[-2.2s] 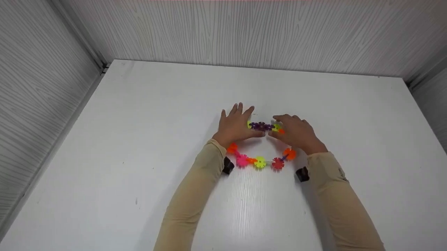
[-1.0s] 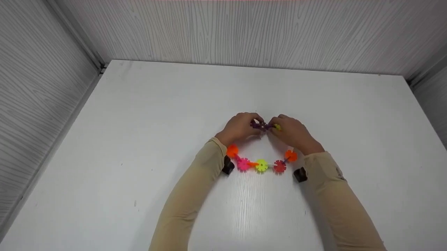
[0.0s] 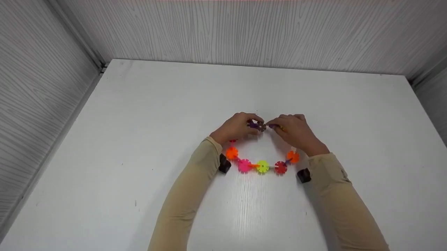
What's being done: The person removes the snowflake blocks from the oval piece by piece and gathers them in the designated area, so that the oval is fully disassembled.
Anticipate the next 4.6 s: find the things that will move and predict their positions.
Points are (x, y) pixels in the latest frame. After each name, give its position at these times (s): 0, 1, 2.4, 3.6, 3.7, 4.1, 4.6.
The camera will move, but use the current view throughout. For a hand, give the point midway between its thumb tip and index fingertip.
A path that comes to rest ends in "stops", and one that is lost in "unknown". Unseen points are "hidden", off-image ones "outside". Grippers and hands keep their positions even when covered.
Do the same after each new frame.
brown snowflake block: (261, 126) (264, 129) (267, 128) (285, 124) (289, 124) (300, 125) (303, 128)
right hand: (267, 124) (266, 125) (262, 127) (282, 123) (285, 122) (295, 123) (298, 127)

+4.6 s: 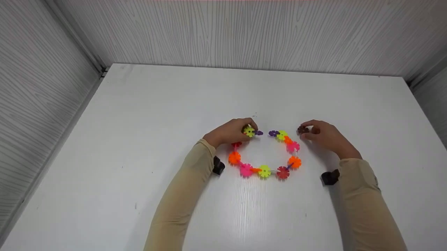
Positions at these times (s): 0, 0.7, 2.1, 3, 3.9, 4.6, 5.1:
colorful snowflake block chain: (282, 173) (283, 173) (278, 173) (281, 174) (282, 175) (281, 178) (277, 182)
purple snowflake block: (258, 132) (259, 130) (261, 131) (264, 130) (266, 130) (267, 132) (272, 131)
right hand: (297, 129) (300, 129) (277, 124) (261, 130) (260, 132) (260, 134) (263, 134)

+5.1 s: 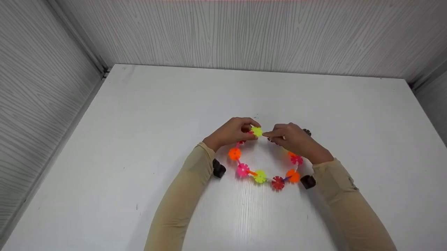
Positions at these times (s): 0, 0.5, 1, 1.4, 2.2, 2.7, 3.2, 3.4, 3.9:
purple snowflake block: (274, 132) (279, 131) (301, 132) (315, 132) (335, 137) stops
left hand: (256, 129) (254, 130) (253, 131) (250, 129) (249, 128) (246, 131) (244, 132) stops
right hand: (264, 136) (273, 130) (296, 129) (311, 129) (331, 133) (330, 135) (331, 132) (329, 128) (309, 123)

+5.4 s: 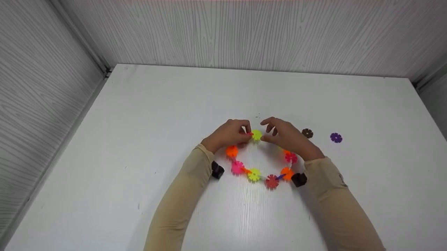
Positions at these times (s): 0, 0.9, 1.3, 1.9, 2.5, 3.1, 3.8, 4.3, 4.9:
colorful snowflake block chain: (272, 181) (261, 184) (259, 184) (251, 186) stops
neon yellow snowflake block: (256, 135) (259, 137) (266, 133) (294, 124) (325, 125) (346, 135) (349, 141) stops
right hand: (257, 128) (256, 135) (262, 132) (289, 122) (319, 124) (339, 133) (344, 139) (343, 141) (335, 133)

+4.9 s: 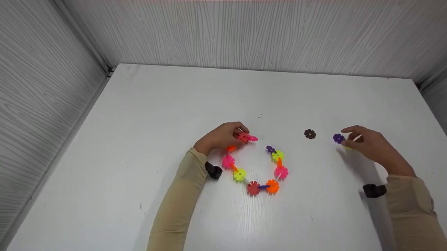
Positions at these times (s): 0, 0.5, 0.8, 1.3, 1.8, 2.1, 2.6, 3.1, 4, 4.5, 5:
pink snowflake block: (253, 139) (255, 138) (256, 139) (257, 138) (258, 137) (258, 137) (258, 138) (259, 140) (268, 139) (290, 130) (321, 129)
right hand: (337, 134) (310, 128) (297, 130) (270, 132) (259, 135) (255, 137) (255, 138) (257, 139) (262, 136) (286, 128) (318, 125)

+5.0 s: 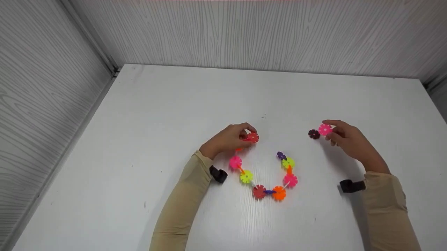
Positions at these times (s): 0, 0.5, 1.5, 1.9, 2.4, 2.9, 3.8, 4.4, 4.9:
colorful snowflake block chain: (259, 192) (258, 192) (259, 193) (260, 192) (259, 192) (256, 192) (250, 193) stops
pink snowflake block: (325, 130) (336, 133) (340, 140) (337, 141) (333, 142) stops
right hand: (322, 126) (334, 128) (337, 136) (334, 139) (330, 139) (328, 137) (299, 138) (277, 139) (260, 140)

